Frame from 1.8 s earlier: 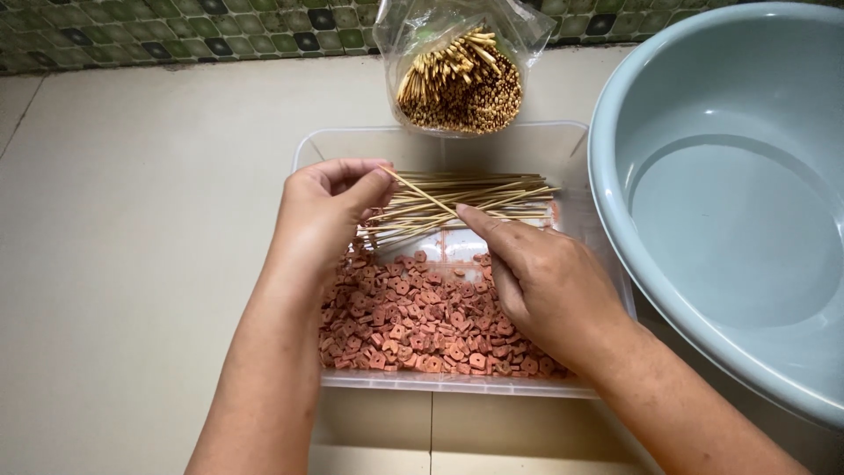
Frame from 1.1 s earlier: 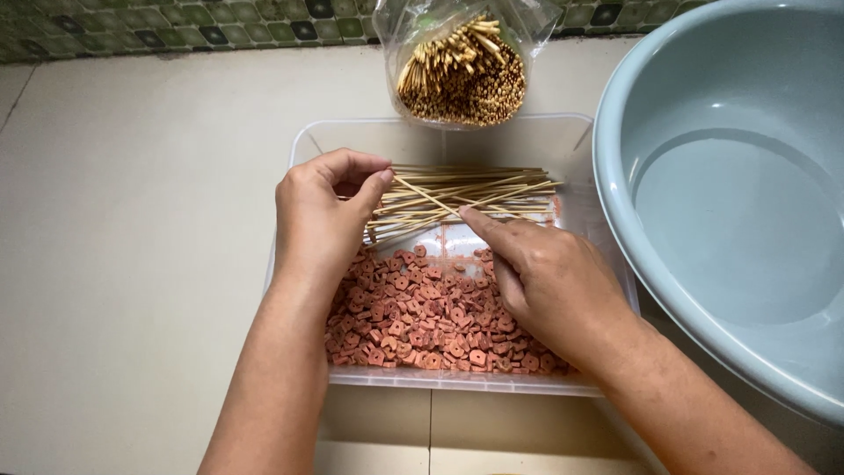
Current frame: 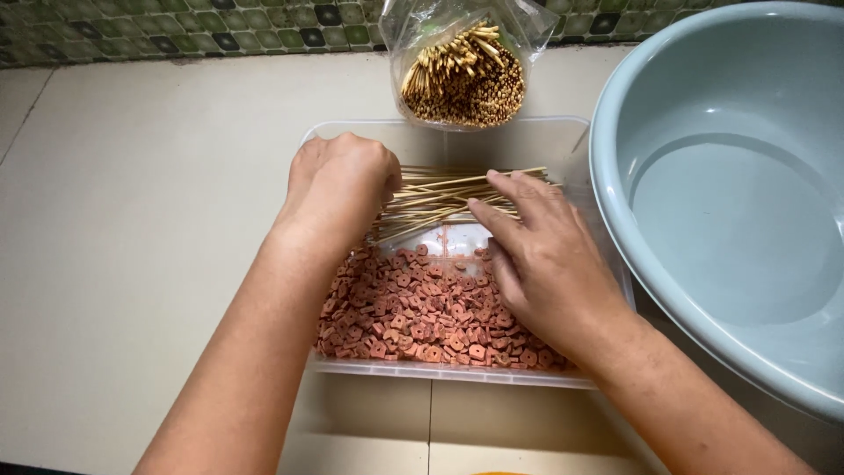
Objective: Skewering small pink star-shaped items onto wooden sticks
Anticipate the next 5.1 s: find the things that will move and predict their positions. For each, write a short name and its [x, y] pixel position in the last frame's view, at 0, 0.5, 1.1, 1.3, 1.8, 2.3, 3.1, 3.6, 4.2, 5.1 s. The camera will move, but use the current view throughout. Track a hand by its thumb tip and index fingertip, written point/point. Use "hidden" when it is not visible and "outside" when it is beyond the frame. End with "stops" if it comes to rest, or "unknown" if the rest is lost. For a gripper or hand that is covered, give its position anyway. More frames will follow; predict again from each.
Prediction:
wooden skewer: hidden hidden hidden hidden hidden hidden [397, 63] [444, 158] [437, 171] [438, 179]
left hand: [369, 194]/[386, 200] [368, 188]/[375, 194] [415, 108]/[410, 104] [412, 98]/[398, 77] [389, 76]/[401, 90] [423, 62]/[412, 91] [371, 50]/[348, 40] [377, 156]/[396, 124] [508, 329]/[485, 294] [476, 316]/[479, 299]
right hand: [502, 253]/[473, 199] [489, 250]/[472, 212] [482, 261]/[465, 236] [484, 261]/[464, 237] [480, 262]/[465, 238] [489, 262]/[463, 235] [486, 236]/[487, 161] [511, 227]/[488, 178] [504, 230]/[481, 186] [501, 234]/[477, 192]

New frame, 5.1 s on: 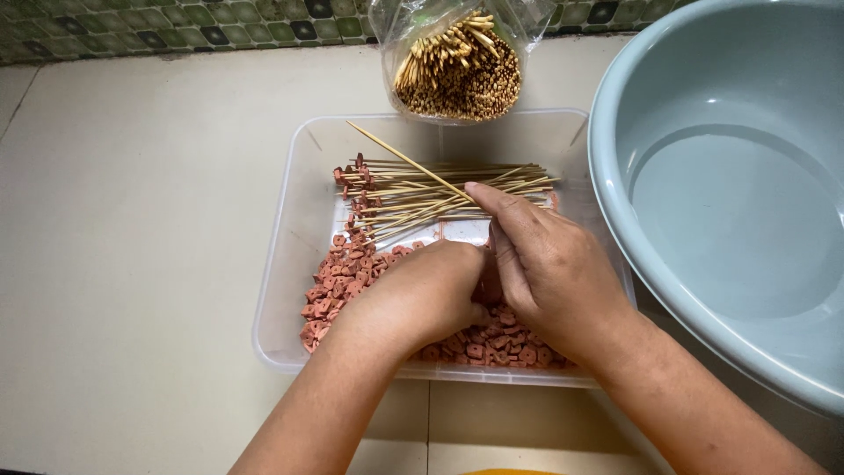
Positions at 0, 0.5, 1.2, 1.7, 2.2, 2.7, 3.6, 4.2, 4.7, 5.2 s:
wooden skewer: [433, 175] [433, 176] [432, 179] [440, 170] [439, 187] [435, 192] [436, 197] [439, 198] [447, 203] [457, 195]
left hand: [473, 315]/[476, 297] [468, 321]/[482, 324] [478, 347]/[482, 319] [443, 201]/[441, 183] [381, 153]/[360, 128] [375, 150]/[356, 130] [374, 158]/[356, 139] [387, 162]/[390, 153] [408, 166]/[395, 160] [394, 205]/[416, 196]
right hand: [497, 231]/[472, 189] [499, 232]/[473, 190] [499, 235]/[472, 194] [498, 236]/[470, 179] [505, 248]/[457, 189] [506, 255]/[455, 200] [511, 259]/[456, 202] [511, 257]/[459, 203] [502, 252]/[470, 208] [503, 234]/[480, 187]

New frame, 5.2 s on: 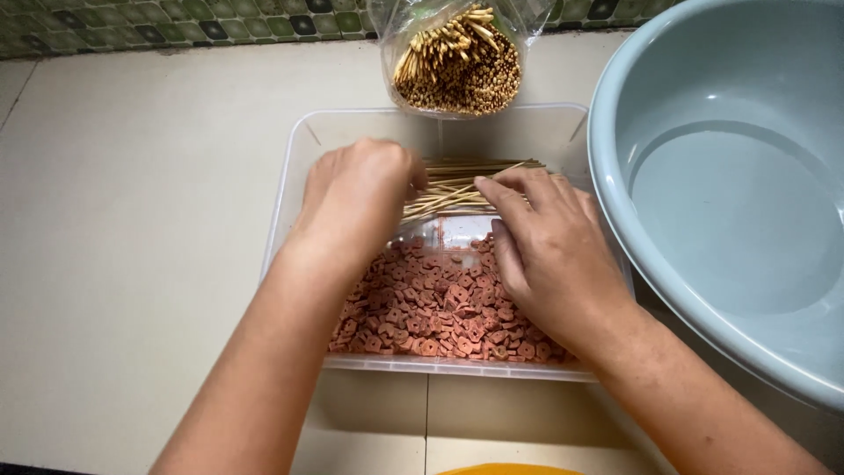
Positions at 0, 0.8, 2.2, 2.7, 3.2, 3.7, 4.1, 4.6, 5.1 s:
wooden skewer: hidden hidden hidden [454, 115] [450, 134] [442, 144] [440, 146] [454, 147] [440, 174]
left hand: [393, 199]/[415, 190] [424, 94]/[410, 52] outside [400, 43]/[406, 40] [485, 284]/[473, 267] [457, 291]/[463, 281] [454, 298]/[447, 282] [454, 252]/[466, 232] [390, 140]/[395, 128]
right hand: [502, 227]/[479, 180] [495, 242]/[470, 205] [499, 241]/[471, 207] [493, 222]/[488, 155] [505, 214]/[487, 166] [505, 220]/[483, 172] [504, 220]/[481, 174] [503, 220]/[485, 167] [505, 240]/[463, 183]

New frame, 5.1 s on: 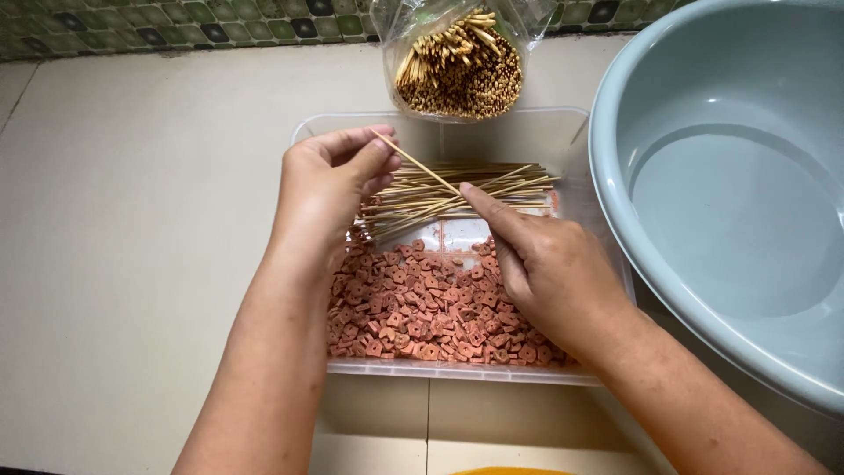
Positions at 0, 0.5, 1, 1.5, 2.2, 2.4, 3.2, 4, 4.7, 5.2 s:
wooden skewer: [439, 178] [438, 187] [441, 193] [454, 194] [449, 204] [446, 204] [443, 205] [443, 204] [450, 203] [460, 195]
small pink star-shaped piece: [392, 141] [379, 147] [388, 158] hidden hidden hidden hidden hidden hidden hidden
left hand: [389, 144]/[394, 132] [376, 145]/[364, 124] [386, 158]/[389, 151] [410, 166]/[410, 159] [401, 154]/[408, 150] [396, 152]/[404, 153] [390, 154]/[391, 156] [385, 149]/[390, 147] [401, 162]/[401, 151] [411, 201]/[411, 188]
right hand: [505, 244]/[463, 187] [507, 246]/[466, 194] [501, 244]/[470, 198] [504, 241]/[476, 196] [488, 240]/[485, 229] [492, 245]/[481, 225] [489, 244]/[478, 227] [488, 244]/[479, 226] [492, 236]/[486, 228] [491, 235]/[478, 189]

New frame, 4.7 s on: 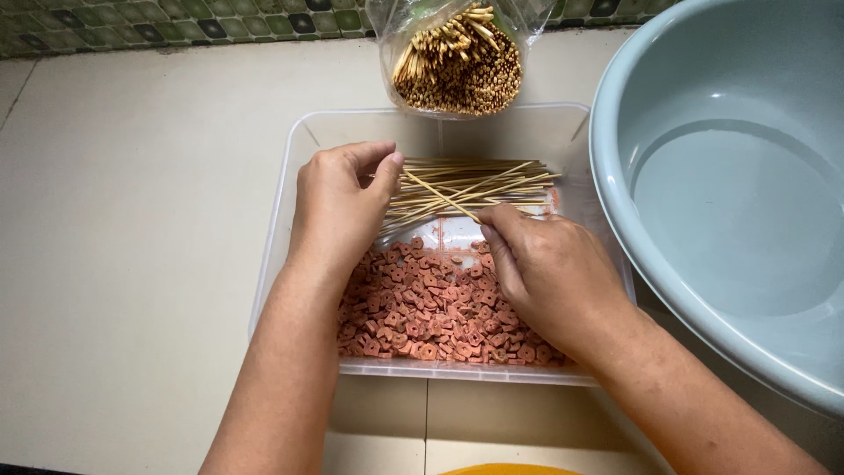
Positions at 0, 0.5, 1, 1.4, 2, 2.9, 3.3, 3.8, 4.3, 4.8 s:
wooden skewer: hidden hidden hidden hidden [443, 107] [438, 165] [436, 171] stops
left hand: [397, 159]/[397, 148] [408, 198]/[408, 185] [433, 81]/[403, 66] [379, 87]/[397, 74] outside/[434, 56] [455, 317]/[466, 300] [439, 289]/[466, 297] [455, 306]/[479, 301] [452, 313]/[487, 292] [466, 335]/[492, 291]
right hand: [489, 234]/[484, 226] [488, 232]/[474, 186] [492, 238]/[476, 185] [496, 240]/[476, 190] [494, 222]/[504, 136] [501, 226]/[480, 189] [498, 229]/[477, 192] stops

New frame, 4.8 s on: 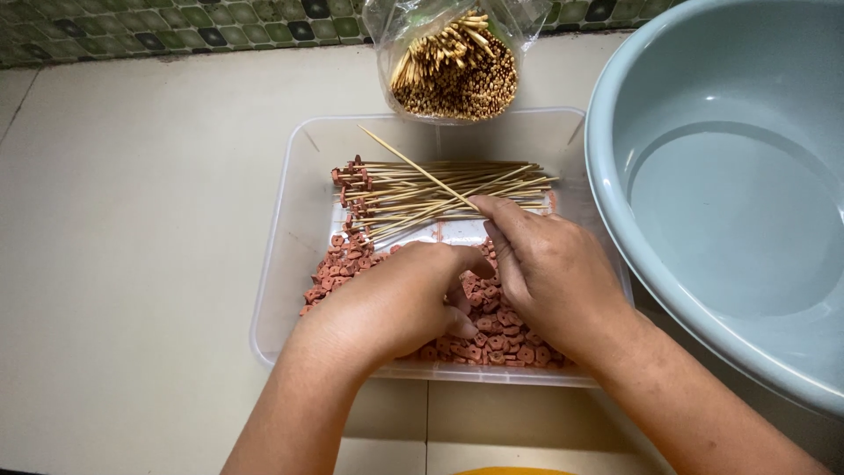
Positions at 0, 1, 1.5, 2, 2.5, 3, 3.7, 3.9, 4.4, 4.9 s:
wooden skewer: [435, 181] [434, 184] [431, 184] [429, 190] [427, 197] [434, 196] [439, 199] [433, 197] [430, 199] [430, 203]
small pink star-shaped piece: hidden hidden [405, 159] [370, 148] [364, 156] [386, 161] hidden hidden hidden hidden
left hand: [465, 338]/[491, 294] [481, 326]/[472, 326] [403, 168]/[415, 159] [368, 157]/[370, 152] [361, 163]/[364, 158] [386, 169]/[386, 154] [397, 164]/[394, 143] [385, 156]/[390, 148] [371, 150]/[378, 148] [379, 163]/[382, 155]
right hand: [498, 235]/[475, 201] [497, 240]/[475, 205] [499, 250]/[454, 187] [499, 252]/[448, 195] [501, 257]/[447, 202] [495, 254]/[448, 200] [491, 253]/[450, 195] [491, 251]/[450, 195] [494, 255]/[450, 200] [493, 254]/[448, 206]

